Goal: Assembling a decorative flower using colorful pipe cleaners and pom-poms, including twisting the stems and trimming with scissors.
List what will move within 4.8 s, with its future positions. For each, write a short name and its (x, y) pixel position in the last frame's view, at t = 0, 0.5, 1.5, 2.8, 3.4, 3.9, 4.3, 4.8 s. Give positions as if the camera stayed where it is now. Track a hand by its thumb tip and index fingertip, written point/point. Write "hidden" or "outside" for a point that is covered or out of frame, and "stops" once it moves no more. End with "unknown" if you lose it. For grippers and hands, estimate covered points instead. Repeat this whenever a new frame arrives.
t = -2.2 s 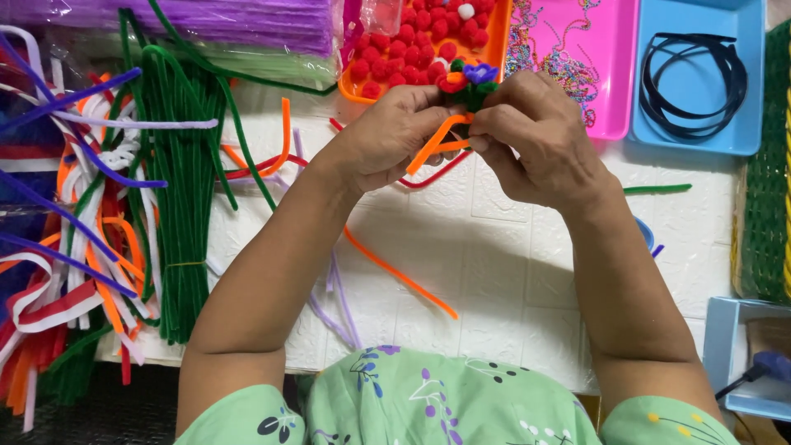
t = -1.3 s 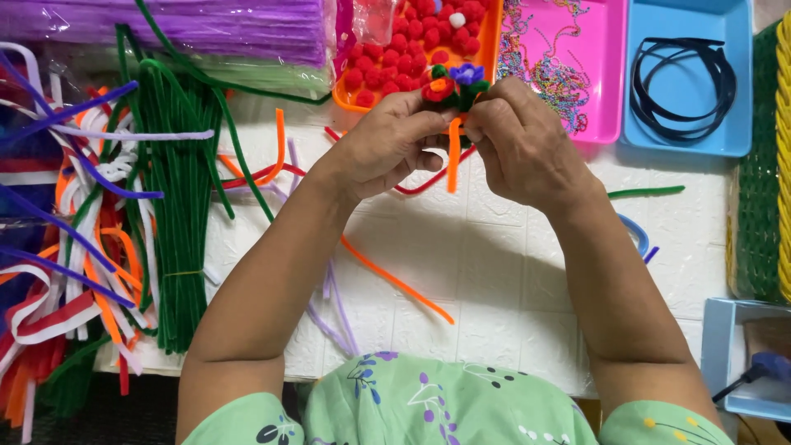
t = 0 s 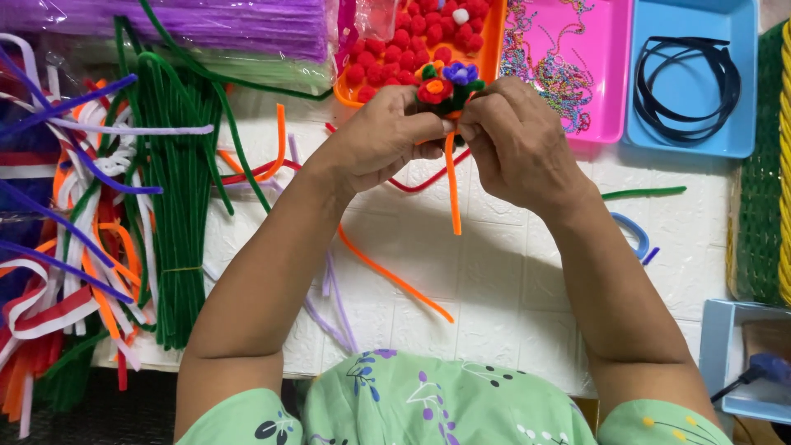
pipe cleaner flower bouquet with orange tie: (449, 90) (453, 107) (460, 100) (479, 89) (467, 67) (476, 96) (464, 79) (492, 90)
left hand: (454, 128)/(452, 126) (451, 145)/(455, 143) (462, 143)/(474, 126) (481, 126)/(486, 108) (472, 106)/(475, 99) (472, 121)/(475, 107) (465, 112)/(472, 92) (482, 118)/(463, 98)
right hand: (472, 119)/(471, 121) (471, 143)/(465, 129) (476, 125)/(479, 130) (506, 105)/(510, 123) (494, 105)/(502, 102) (494, 107)/(506, 116) (490, 104)/(500, 90) (495, 97)/(504, 90)

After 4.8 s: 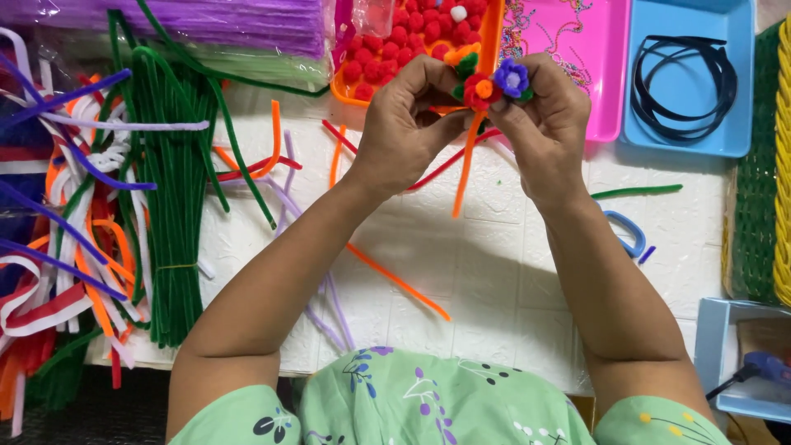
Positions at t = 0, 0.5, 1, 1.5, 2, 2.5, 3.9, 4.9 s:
pipe cleaner flower bouquet with orange tie: (488, 87) (491, 98) (480, 86) (481, 76) (473, 71) (461, 75) (492, 55) (501, 45)
left hand: (478, 115)/(459, 94) (479, 120)/(471, 100) (468, 112)/(460, 87) (468, 105)/(461, 83) (471, 94)/(454, 52) (464, 87)/(475, 85) (447, 79)/(452, 77) (455, 104)/(475, 80)
right hand: (491, 94)/(500, 86) (494, 97)/(505, 94) (492, 96)/(485, 80) (481, 96)/(483, 81) (481, 98)/(495, 105) (472, 100)/(480, 113) (489, 78)/(477, 80) (500, 75)/(493, 76)

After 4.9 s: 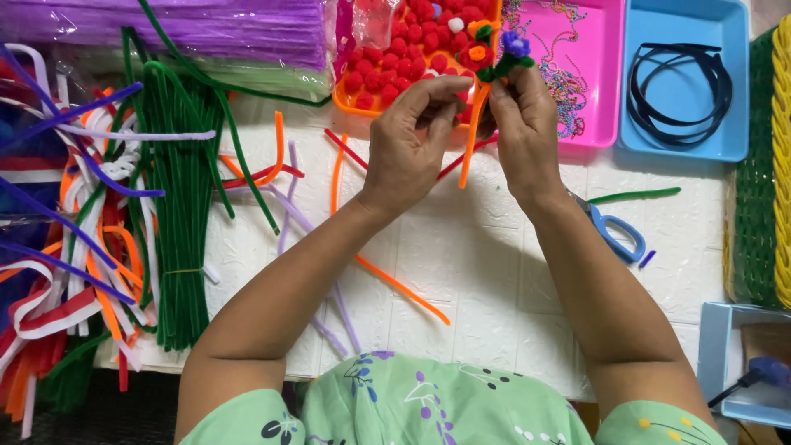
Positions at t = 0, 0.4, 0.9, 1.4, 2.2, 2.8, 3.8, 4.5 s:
pipe cleaner flower bouquet with orange tie: (496, 57) (489, 59) (484, 66) (483, 68) (476, 72) (463, 71) stops
left hand: (451, 114)/(469, 90) (475, 128)/(479, 97) (466, 112)/(460, 81) (471, 120)/(464, 96) (465, 120)/(462, 94) (465, 109)/(455, 98) (456, 101)/(456, 113) (461, 108)/(464, 91)
right hand: (495, 85)/(488, 86) (490, 88)/(486, 91) (485, 94)/(475, 81) (484, 99)/(481, 103) (480, 97)/(473, 98) (474, 98)/(477, 109) (474, 106)/(463, 98) (465, 108)/(460, 97)

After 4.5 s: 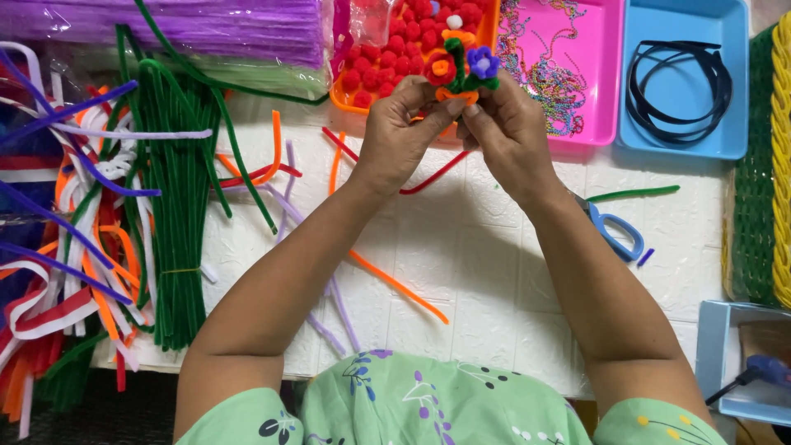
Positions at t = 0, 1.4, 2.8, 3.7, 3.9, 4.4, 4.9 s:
pipe cleaner flower bouquet with orange tie: (460, 70) (460, 67) (459, 61) (475, 65) (468, 62) (470, 78) (473, 78)
left hand: (461, 105)/(464, 88) (460, 103)/(463, 95) (454, 100)/(458, 86) (473, 115)/(474, 84) (464, 98)/(474, 89) (479, 108)/(477, 105) (481, 111)/(482, 99)
right hand: (465, 105)/(460, 94) (475, 93)/(479, 98) (473, 93)/(454, 83) (475, 92)/(474, 93) (477, 95)/(485, 101) (477, 112)/(471, 116) (496, 108)/(492, 101)

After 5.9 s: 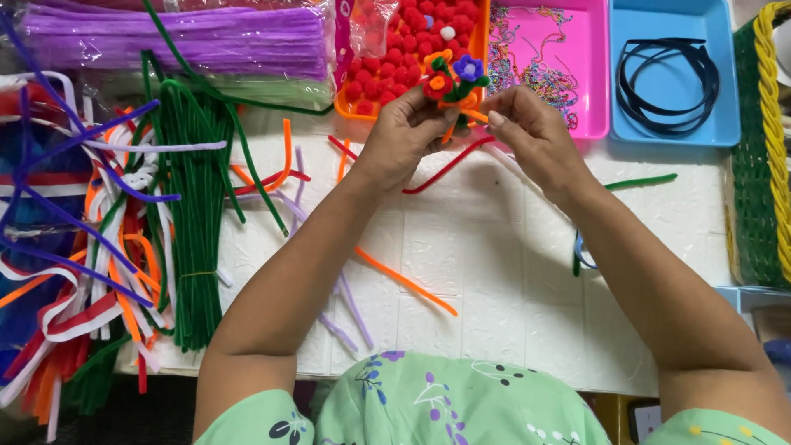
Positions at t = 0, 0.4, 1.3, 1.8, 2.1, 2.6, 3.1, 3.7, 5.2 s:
pipe cleaner flower bouquet with orange tie: (454, 84) (454, 94) (440, 91) (457, 102) (469, 117) (479, 128) (485, 140) (493, 157) (441, 95)
blue-handled scissors: (583, 253) (583, 253) (584, 202) (615, 219) (536, 213) (513, 203) (512, 210) (513, 225) (529, 194)
left hand: (458, 114)/(459, 98) (459, 124)/(460, 111) (453, 118)/(447, 105) (471, 130)/(465, 121) (486, 143)/(479, 132) (494, 155)/(488, 139) (500, 168)/(497, 151) (502, 183)/(502, 165) (469, 118)/(464, 108)
right hand: (489, 118)/(484, 116) (594, 183)/(595, 177) (617, 251)/(636, 229) (616, 276)/(602, 242) (562, 276)/(512, 258) (537, 253)/(483, 247) (534, 256)/(486, 262) (546, 265)/(495, 277) (495, 255)/(534, 210)

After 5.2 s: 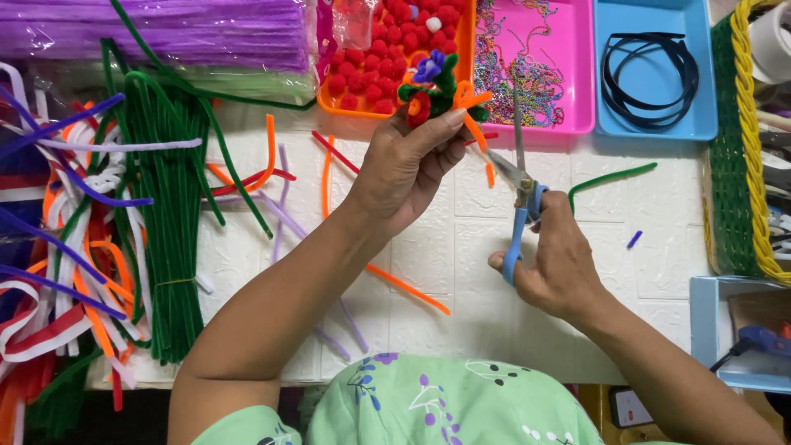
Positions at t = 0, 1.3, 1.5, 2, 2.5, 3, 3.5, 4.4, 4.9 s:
pipe cleaner flower bouquet with orange tie: (434, 91) (446, 110) (444, 115) (450, 123) (450, 126) (420, 95) (430, 82) (457, 129) (472, 164)
blue-handled scissors: (523, 193) (507, 174) (505, 180) (509, 187) (508, 187) (533, 196) (502, 212) (478, 211) (482, 213)
left hand: (463, 116)/(457, 106) (475, 134)/(468, 122) (478, 137)/(469, 123) (483, 144)/(474, 131) (490, 142)/(477, 129) (447, 117)/(435, 101) (447, 127)/(442, 95) (462, 143)/(469, 126) (444, 167)/(484, 139)
right hand: (489, 255)/(525, 208) (489, 214)/(526, 178) (491, 222)/(522, 192) (497, 232)/(526, 206) (500, 228)/(523, 207) (514, 254)/(531, 227) (516, 271)/(543, 234) (510, 266)/(526, 224) (517, 149)/(504, 126)

